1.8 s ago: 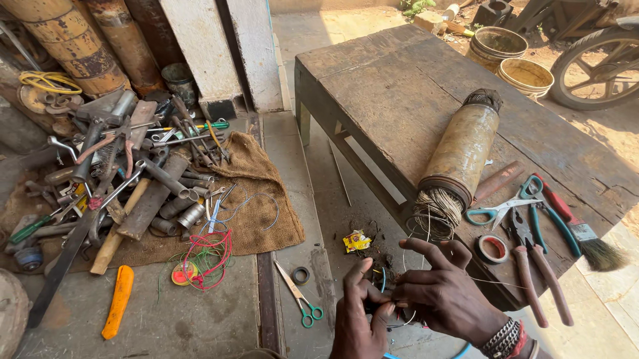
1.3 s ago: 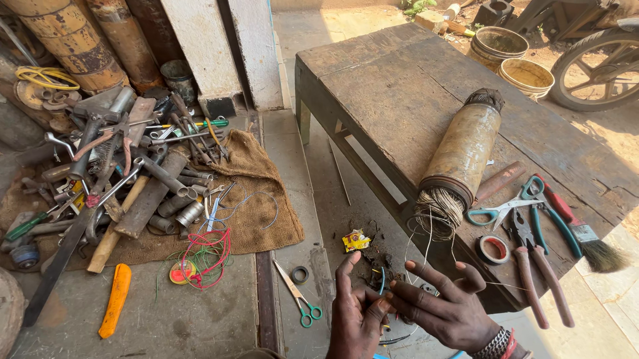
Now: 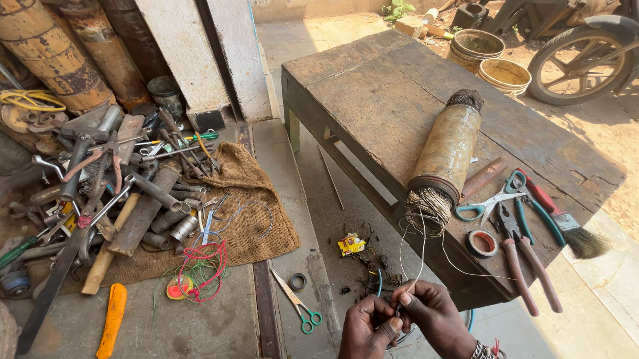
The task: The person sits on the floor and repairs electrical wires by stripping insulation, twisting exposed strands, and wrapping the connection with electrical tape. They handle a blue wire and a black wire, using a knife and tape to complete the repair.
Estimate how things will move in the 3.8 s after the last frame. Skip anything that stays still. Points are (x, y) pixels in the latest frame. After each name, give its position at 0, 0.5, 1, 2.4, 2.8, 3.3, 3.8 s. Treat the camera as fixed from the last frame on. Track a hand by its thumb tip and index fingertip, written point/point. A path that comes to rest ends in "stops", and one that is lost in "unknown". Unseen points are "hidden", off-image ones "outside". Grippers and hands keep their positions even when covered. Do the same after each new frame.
blue electrical cable with wire ends: (397, 309) (403, 298) (373, 301) (376, 311) (376, 306) (367, 305) (377, 298)
left hand: (398, 319)/(390, 317) (401, 309)/(397, 306) (373, 316)/(370, 295) (389, 316)/(376, 319) (382, 319)/(378, 309) (372, 321)/(380, 309) (371, 234)/(393, 258)
right hand: (404, 296)/(397, 300) (411, 302)/(406, 291) outside unknown

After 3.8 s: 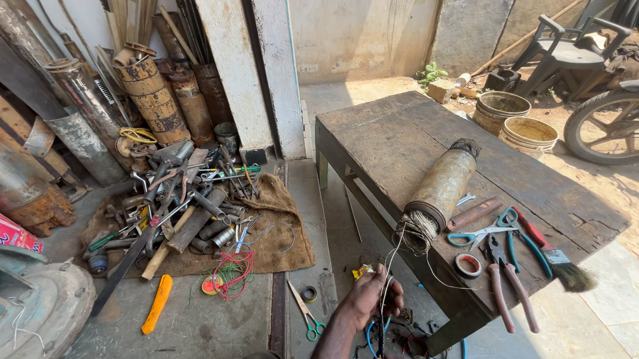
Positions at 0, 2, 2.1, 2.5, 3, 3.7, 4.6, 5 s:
blue electrical cable with wire ends: (380, 321) hidden hidden (392, 337) (396, 336) (387, 326) (394, 341) (397, 341)
teal-handled wire cutters: (519, 242) hidden hidden (549, 265) (454, 357) outside outside outside
right hand: (350, 331)/(342, 335) (495, 236)/(514, 244) (497, 234)/(517, 246) (544, 233)/(535, 248) outside/(444, 356) outside outside outside

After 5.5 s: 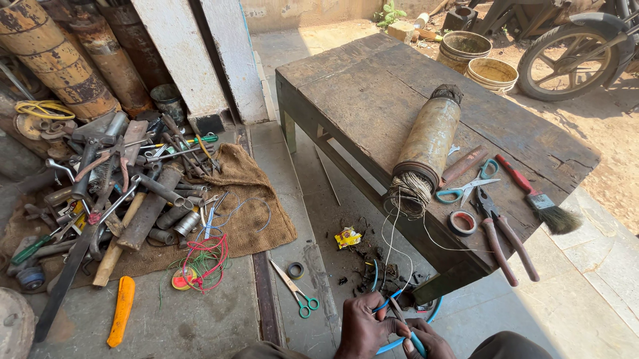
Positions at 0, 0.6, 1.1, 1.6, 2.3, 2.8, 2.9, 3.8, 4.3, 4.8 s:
blue electrical cable with wire ends: (387, 301) (379, 296) (373, 294) (380, 294) (378, 302) (386, 296) (383, 303) (379, 279) (377, 288) (374, 289)
teal-handled wire cutters: (405, 327) (395, 320) (397, 322) (398, 322) (396, 329) (396, 318) (397, 305) (399, 301) (399, 314) (391, 313)
left hand: (412, 326)/(376, 320) (397, 301)/(371, 315) (342, 279)/(338, 277) (375, 296)/(373, 295) (381, 306)/(377, 302) (376, 301)/(378, 304) (373, 300)/(376, 308) (394, 299)/(374, 293) (404, 309)/(366, 306) (392, 304)/(359, 310)
right hand: (395, 330)/(392, 322) (386, 322)/(382, 309) (391, 329)/(383, 316) (395, 329)/(384, 315) (385, 349)/(382, 327) (403, 339)/(392, 310) (398, 311)/(394, 295) (399, 316)/(396, 295) (386, 316)/(383, 307) (380, 311)/(374, 298)

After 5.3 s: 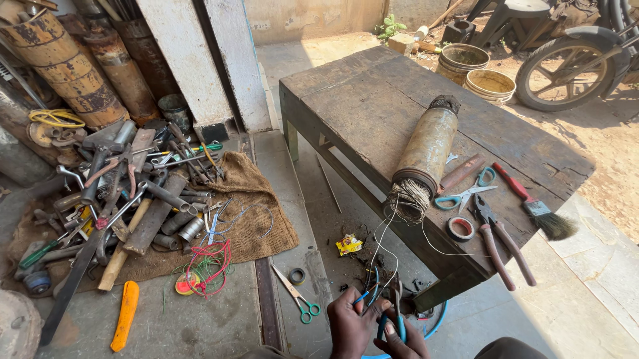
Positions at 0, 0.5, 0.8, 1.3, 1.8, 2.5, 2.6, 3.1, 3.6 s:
blue electrical cable with wire ends: (366, 294) (373, 290) (374, 293) (384, 316) (388, 317) stops
teal-handled wire cutters: (395, 312) (518, 236) (497, 208) stops
left hand: (385, 299)/(362, 312) (368, 294)/(371, 300) (377, 296)/(377, 303) (381, 316)/(378, 317) (383, 316)/(380, 316) (384, 314)/(382, 316) (384, 314)/(382, 314) (385, 315)/(384, 314) (387, 309)/(382, 314)
right hand: (388, 316)/(384, 301) (509, 242)/(533, 252) (500, 216)/(515, 202) (397, 328)/(397, 319) (396, 333)/(398, 317) (399, 318)/(401, 312) (396, 324)/(393, 320) (397, 315)/(403, 328) (400, 323)/(404, 317)

